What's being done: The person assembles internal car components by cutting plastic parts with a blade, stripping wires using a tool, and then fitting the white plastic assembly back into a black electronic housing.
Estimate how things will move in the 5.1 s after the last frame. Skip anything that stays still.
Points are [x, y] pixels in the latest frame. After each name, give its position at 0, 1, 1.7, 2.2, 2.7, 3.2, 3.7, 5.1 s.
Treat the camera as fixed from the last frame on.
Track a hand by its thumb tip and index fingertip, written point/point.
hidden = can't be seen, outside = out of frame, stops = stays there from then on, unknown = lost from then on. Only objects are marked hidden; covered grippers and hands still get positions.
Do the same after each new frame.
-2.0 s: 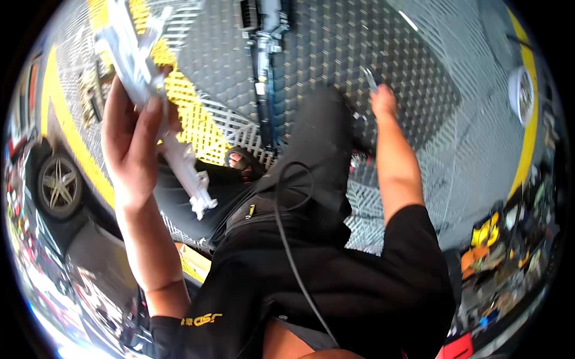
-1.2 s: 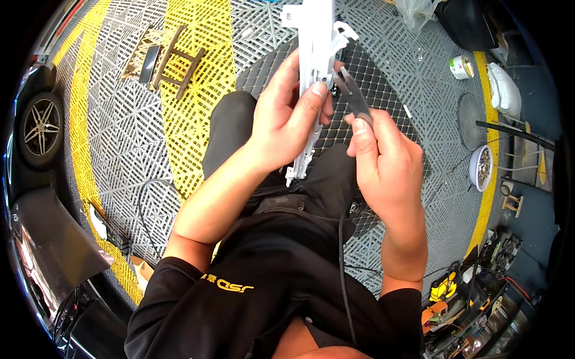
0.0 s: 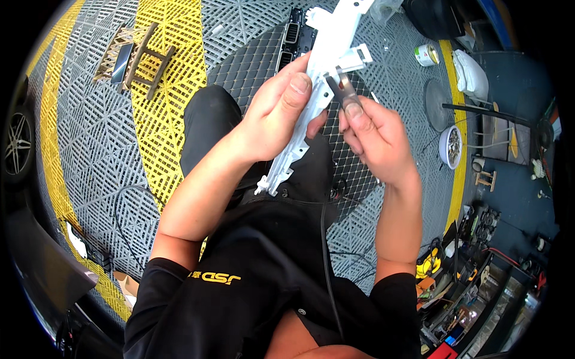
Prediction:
long white plastic trim bracket: [313, 94] [312, 110] [330, 140] [341, 133] [327, 155] [275, 172] [270, 179] [279, 180]
flat metal cutting blade: [345, 90] [361, 145] [347, 174] [347, 174] hidden hidden hidden hidden
small black module with coloured wires: hidden hidden [328, 160] [328, 147] [363, 149] [323, 165] [306, 173] [301, 168]
left hand: [306, 78]/[337, 66] [313, 104]/[313, 94] [330, 147]/[323, 141] [337, 138]/[331, 139] [324, 154]/[318, 156] [276, 163]/[277, 168] [274, 170]/[275, 172] [285, 169]/[282, 175]
right hand: [350, 107]/[342, 128] [361, 157]/[360, 159] [332, 159]/[332, 154] [325, 152]/[329, 151] [361, 157]/[355, 153] [323, 177]/[325, 165] [305, 182]/[307, 167] [314, 169]/[306, 161]

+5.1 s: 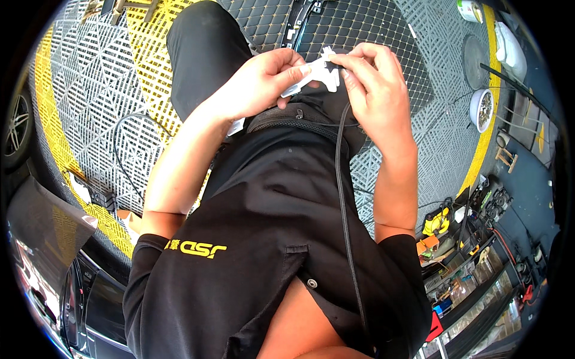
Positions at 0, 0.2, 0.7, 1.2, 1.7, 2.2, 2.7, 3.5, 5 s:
long white plastic trim bracket: [301, 81] [305, 79] [323, 74] [335, 72] [339, 69] [335, 71] [335, 72] [332, 59] [326, 39]
small black module with coloured wires: [332, 66] [333, 67] [356, 68] [359, 76] [358, 79] [357, 83] [357, 84] [390, 78] [349, 63]
left hand: [310, 66]/[305, 76] [312, 70]/[303, 79] [321, 71]/[311, 76] [325, 74]/[314, 71] [326, 83]/[317, 67] [322, 83]/[314, 65] [323, 84]/[315, 72] [323, 74]/[310, 58] [317, 55]/[309, 37]
right hand: [351, 71]/[340, 57] [350, 74]/[339, 60] [358, 78]/[363, 65] [357, 87]/[361, 71] [371, 73]/[371, 65] [341, 98]/[363, 83] [340, 93]/[359, 84] [370, 89]/[403, 68] [354, 67]/[359, 62]

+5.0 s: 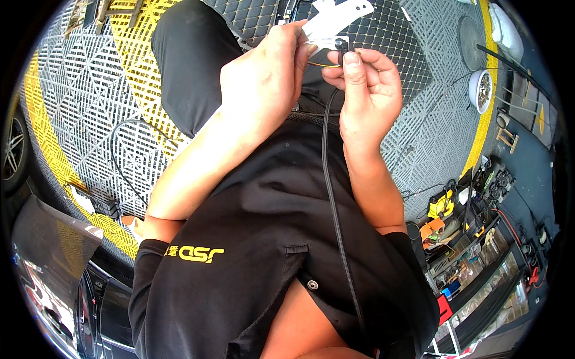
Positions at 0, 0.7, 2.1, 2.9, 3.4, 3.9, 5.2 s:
long white plastic trim bracket: [318, 29] [316, 42] [299, 52] [280, 87] [279, 90] [278, 85] [291, 87]
small black module with coloured wires: [345, 52] [339, 59] [331, 59] [337, 61] [336, 66] [347, 69] [326, 83]
left hand: [310, 46]/[300, 28] [293, 64]/[296, 40] [291, 58]/[280, 59] [293, 54]/[301, 66] [294, 56]/[303, 71] [275, 52]/[305, 64] [290, 76]/[289, 83]
right hand: [350, 56]/[356, 50] [330, 69]/[352, 46] [338, 71]/[336, 52] [339, 76]/[346, 54] [330, 84]/[339, 56] [338, 86]/[357, 64] [335, 96]/[333, 75]

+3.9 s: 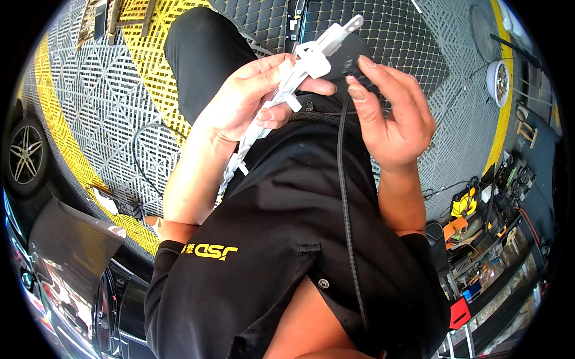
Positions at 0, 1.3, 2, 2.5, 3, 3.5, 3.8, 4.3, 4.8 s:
long white plastic trim bracket: [287, 88] [302, 89] [309, 85] [317, 75] [338, 98] [326, 103] [325, 107] [322, 110] [322, 102]
small black module with coloured wires: [352, 68] [335, 83] [340, 84] [349, 79] [370, 115] [353, 119] [351, 123] [351, 123] [358, 122]
left hand: [281, 56]/[313, 65] [299, 78]/[299, 84] [306, 86]/[304, 92] [311, 87]/[305, 86] [326, 108]/[321, 103] [317, 107]/[313, 109] [318, 111]/[315, 114] [313, 112]/[317, 104] [324, 115]/[310, 105]
right hand: [346, 86]/[362, 62] [345, 96]/[340, 75] [344, 91]/[342, 73] [345, 95]/[353, 73] [383, 123]/[362, 103] [364, 108]/[344, 103] [360, 112]/[345, 109] [365, 116]/[345, 110] [373, 126]/[355, 107]

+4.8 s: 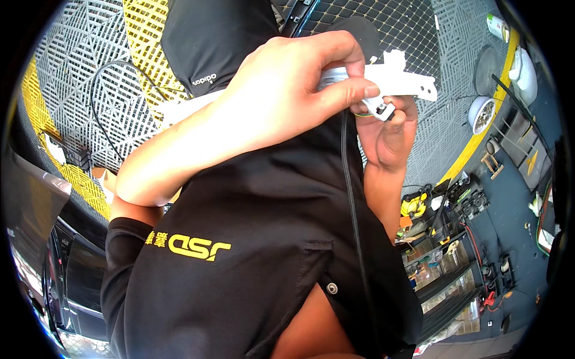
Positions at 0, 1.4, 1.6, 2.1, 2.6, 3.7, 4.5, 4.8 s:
long white plastic trim bracket: [359, 77] [362, 44] [349, 27] [366, 15] [373, 31] [373, 29] [376, 31] [374, 34]
small black module with coloured wires: [386, 111] [402, 79] [432, 84] [415, 54] [409, 56] [393, 53] [403, 57] [400, 59]
left hand: [358, 92]/[342, 76] [359, 63]/[372, 16] [349, 35]/[349, 6] [340, 40]/[346, 17] [352, 43]/[357, 14] [358, 37]/[365, 7] [355, 39]/[363, 11] [355, 43]/[366, 13]
right hand: [402, 122]/[389, 96] [406, 111]/[415, 73] [422, 94]/[432, 73] [405, 64]/[413, 48] [405, 63]/[412, 48] [385, 66]/[397, 53] [401, 66]/[407, 51] [399, 68]/[405, 51]

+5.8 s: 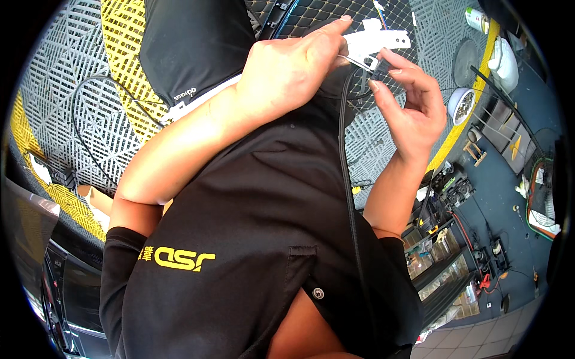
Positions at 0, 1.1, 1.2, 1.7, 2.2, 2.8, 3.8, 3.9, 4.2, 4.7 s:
long white plastic trim bracket: [356, 45] [355, 47] [355, 47] [355, 53] [358, 58] [369, 60] [375, 59] stops
small black module with coloured wires: [381, 67] [379, 67] [380, 67] [378, 71] [379, 75] [385, 81] [394, 82] stops
left hand: [334, 57]/[356, 22] [334, 56]/[355, 25] [333, 56]/[355, 26] [333, 60]/[342, 38] [335, 63]/[332, 49] [346, 71]/[363, 42] [352, 66]/[364, 37] [352, 66]/[360, 39] stops
right hand: [372, 83]/[392, 70] [370, 82]/[396, 84] [368, 81]/[393, 83] [363, 87]/[387, 86] [366, 88]/[393, 88] [378, 92]/[393, 76] [382, 95]/[402, 77] [383, 94]/[403, 76] stops

